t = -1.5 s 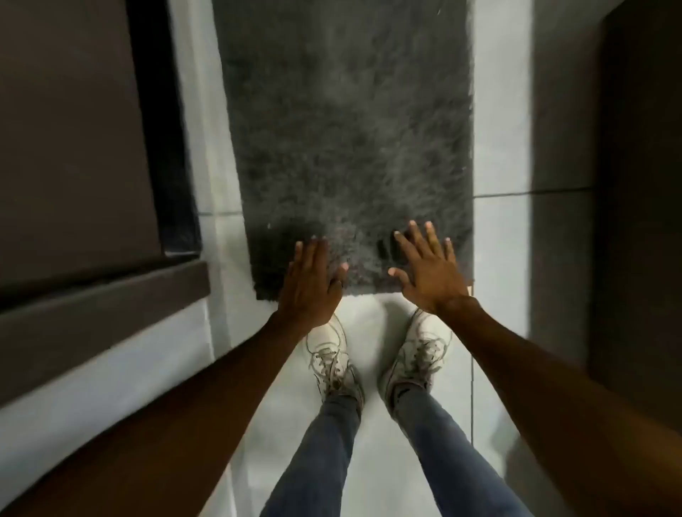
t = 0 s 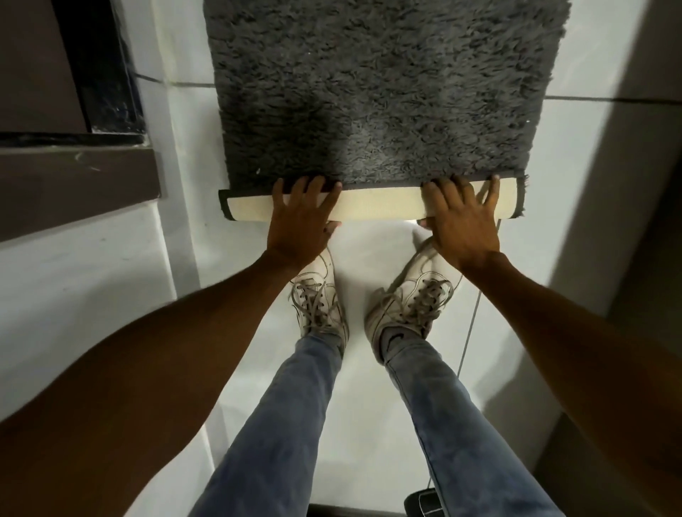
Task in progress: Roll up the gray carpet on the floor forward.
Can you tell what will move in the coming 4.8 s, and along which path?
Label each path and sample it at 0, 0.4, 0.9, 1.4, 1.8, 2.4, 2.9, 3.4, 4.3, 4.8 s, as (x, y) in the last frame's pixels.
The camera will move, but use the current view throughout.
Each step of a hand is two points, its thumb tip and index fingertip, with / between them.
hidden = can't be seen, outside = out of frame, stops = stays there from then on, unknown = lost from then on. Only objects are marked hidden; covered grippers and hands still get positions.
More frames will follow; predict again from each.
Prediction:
gray shaggy carpet with cream backing: (378, 112) (381, 104) (380, 104) (381, 105) (388, 99) (390, 100) (391, 69) (403, 28) (398, 51) (400, 88)
left hand: (333, 225)/(330, 184) (330, 208)/(336, 180) (330, 184)/(334, 156) (350, 165)/(352, 125) (357, 211)/(358, 172) (355, 195)/(353, 160) (356, 147)/(355, 102) (376, 122)/(366, 91) (362, 108)/(362, 60) (379, 179)/(376, 112)
right hand: (427, 228)/(433, 188) (431, 212)/(438, 193) (405, 213)/(413, 174) (405, 167)/(419, 128) (406, 213)/(418, 182) (409, 200)/(415, 165) (407, 153)/(423, 108) (423, 120)/(441, 82) (409, 129)/(425, 57) (417, 176)/(419, 109)

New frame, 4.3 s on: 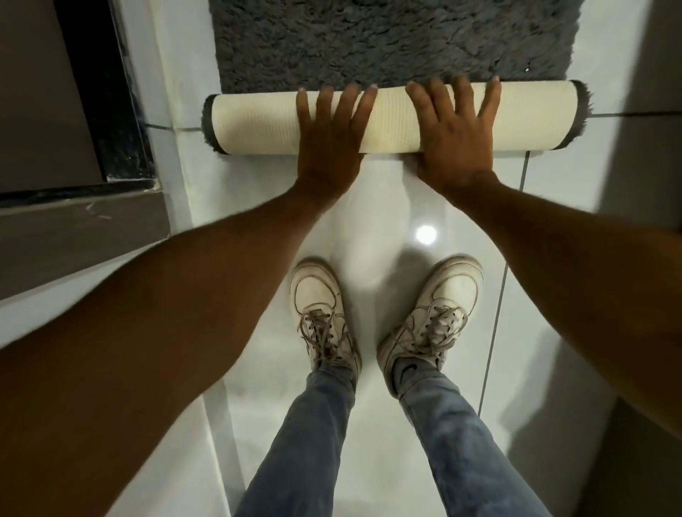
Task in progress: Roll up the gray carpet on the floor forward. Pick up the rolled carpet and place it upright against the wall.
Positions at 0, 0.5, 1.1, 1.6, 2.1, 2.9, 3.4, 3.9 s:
gray shaggy carpet with cream backing: (394, 83) (398, 120) (407, 103) (408, 77) (397, 99) hidden hidden hidden
left hand: (363, 139)/(359, 95) (383, 209)/(377, 142) (392, 203)/(377, 105) (376, 140)/(379, 35) (369, 147)/(372, 80) unknown
right hand: (411, 156)/(422, 87) (422, 203)/(419, 137) (418, 205)/(434, 98) (415, 137)/(418, 30) (407, 144)/(428, 74) unknown

